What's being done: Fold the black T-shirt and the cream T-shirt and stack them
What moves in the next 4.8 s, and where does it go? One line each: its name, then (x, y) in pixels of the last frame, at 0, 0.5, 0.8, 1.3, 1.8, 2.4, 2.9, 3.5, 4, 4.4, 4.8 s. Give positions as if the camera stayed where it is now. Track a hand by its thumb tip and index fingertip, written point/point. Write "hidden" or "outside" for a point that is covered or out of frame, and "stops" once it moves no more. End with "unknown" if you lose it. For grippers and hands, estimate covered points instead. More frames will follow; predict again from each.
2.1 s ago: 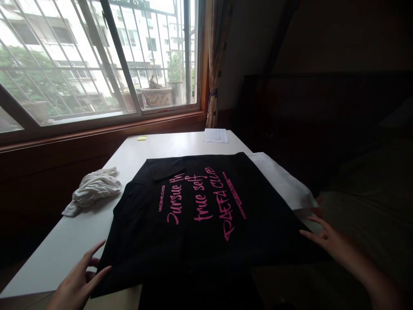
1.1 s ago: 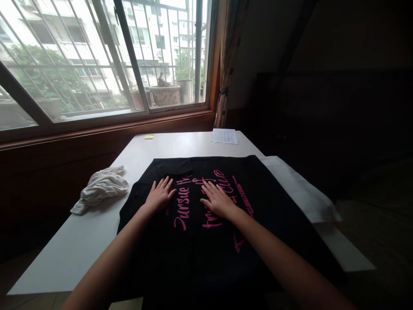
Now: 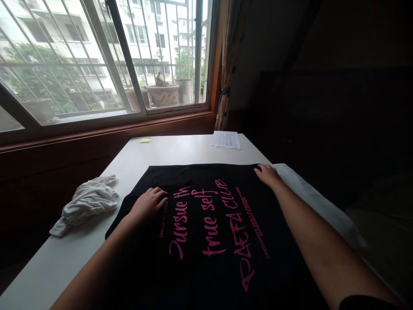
black T-shirt with pink lettering: (205, 228) (207, 227) (206, 225) (207, 222) (207, 222) (206, 219) (207, 226) (213, 266) (216, 275) (217, 277) (215, 268)
left hand: (167, 198)/(168, 194) (163, 168)/(162, 164) (164, 166)/(164, 167) (163, 166)/(160, 167) (159, 170)/(157, 168) (151, 158)/(150, 158) (144, 161)/(143, 161) (93, 264)/(101, 260) (86, 293)/(87, 288) outside outside
right hand: (256, 168)/(258, 166) (257, 162)/(263, 159) (257, 162)/(258, 158) (259, 162)/(259, 161) (258, 163)/(257, 163) (262, 148)/(260, 148) (272, 151)/(272, 148) (359, 267)/(347, 260) (388, 286)/(378, 274) (401, 301)/(400, 294) outside

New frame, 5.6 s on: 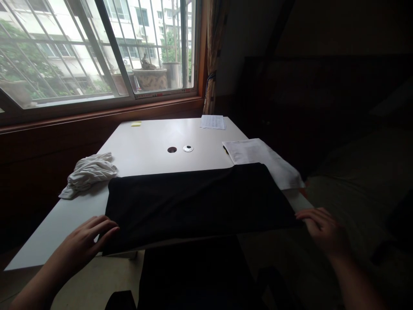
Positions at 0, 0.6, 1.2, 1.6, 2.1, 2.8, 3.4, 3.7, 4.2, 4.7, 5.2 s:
black T-shirt with pink lettering: (197, 205) (198, 208) (196, 208) (195, 208) (195, 198) (196, 187) (197, 189) (198, 190) (196, 189) (198, 188) hidden
left hand: (114, 232)/(118, 229) (144, 177)/(144, 174) (137, 176)/(134, 178) (129, 177)/(122, 181) (125, 168)/(120, 172) (182, 174)/(182, 165) (154, 171)/(152, 162) (152, 171)/(151, 162) (145, 172)/(145, 164) (144, 170)/(144, 164) unknown
right hand: (305, 220)/(297, 220) (258, 164)/(260, 161) (259, 164)/(259, 162) (255, 163)/(260, 166) (262, 151)/(267, 146) (218, 170)/(215, 161) (247, 159)/(249, 153) stops

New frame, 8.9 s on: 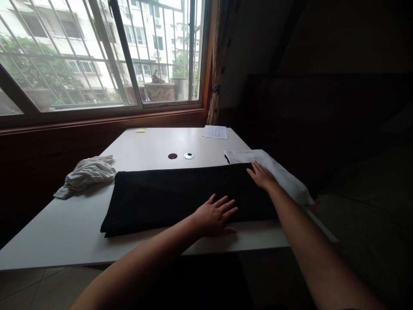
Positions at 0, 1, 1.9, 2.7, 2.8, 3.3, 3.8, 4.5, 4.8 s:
black T-shirt with pink lettering: (192, 195) (192, 195) (190, 196) (150, 197) (150, 200) (155, 200) (176, 201) (181, 199) (180, 197)
left hand: (238, 234)/(239, 210) (136, 198)/(140, 185) (117, 195)/(123, 188) (107, 189)/(112, 184) (108, 189)/(112, 184) (112, 192)/(115, 184) (123, 188)/(128, 184) (148, 181)/(145, 181) (149, 174)/(146, 172)
right hand: (248, 169)/(253, 163) (252, 170)/(256, 166) (287, 198)/(297, 196) (99, 240)/(103, 222) (134, 221)/(132, 211) (196, 199)/(194, 184) (193, 209)/(190, 203) (168, 236)/(164, 234) (168, 226)/(165, 223)

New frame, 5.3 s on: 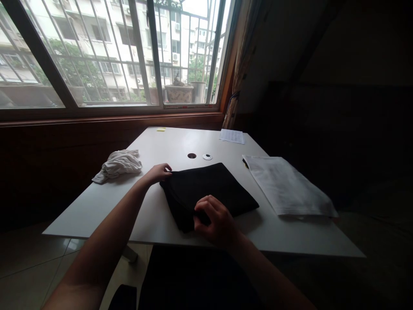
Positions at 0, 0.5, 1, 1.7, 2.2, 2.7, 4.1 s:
black T-shirt with pink lettering: (205, 193) (202, 189) (200, 195) (201, 200) (199, 199) (199, 199) (207, 200)
left hand: (173, 175)/(172, 172) (167, 161)/(164, 157) (175, 173)/(179, 167) (180, 180)/(180, 172) (176, 184)/(174, 174) (170, 183)/(165, 171) (188, 180)/(182, 173)
right hand: (198, 217)/(196, 214) (184, 215)/(182, 212) (187, 218)/(183, 216) (222, 213)/(219, 197) (226, 209)/(219, 196) (235, 212)/(226, 202) (231, 190)/(236, 181)

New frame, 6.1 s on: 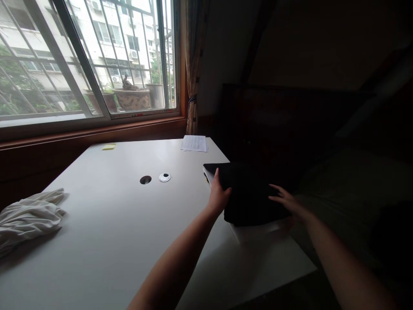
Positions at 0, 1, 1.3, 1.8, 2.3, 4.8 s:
black T-shirt with pink lettering: (248, 193) (248, 198) (247, 199) (245, 199) (243, 198) (243, 202)
crumpled cream T-shirt: (29, 220) (29, 220) (29, 220) (29, 220) (29, 220) (86, 207)
left hand: (230, 191)/(217, 169) (231, 226)/(229, 208) (230, 225)/(234, 211) (250, 253)/(251, 249) (248, 257)/(253, 252) (81, 223)/(77, 207)
right hand: (269, 195)/(270, 185) (276, 202)/(276, 195) (288, 206)/(284, 199) (243, 209)/(239, 195) (222, 185)/(220, 176) (192, 218)/(183, 214)

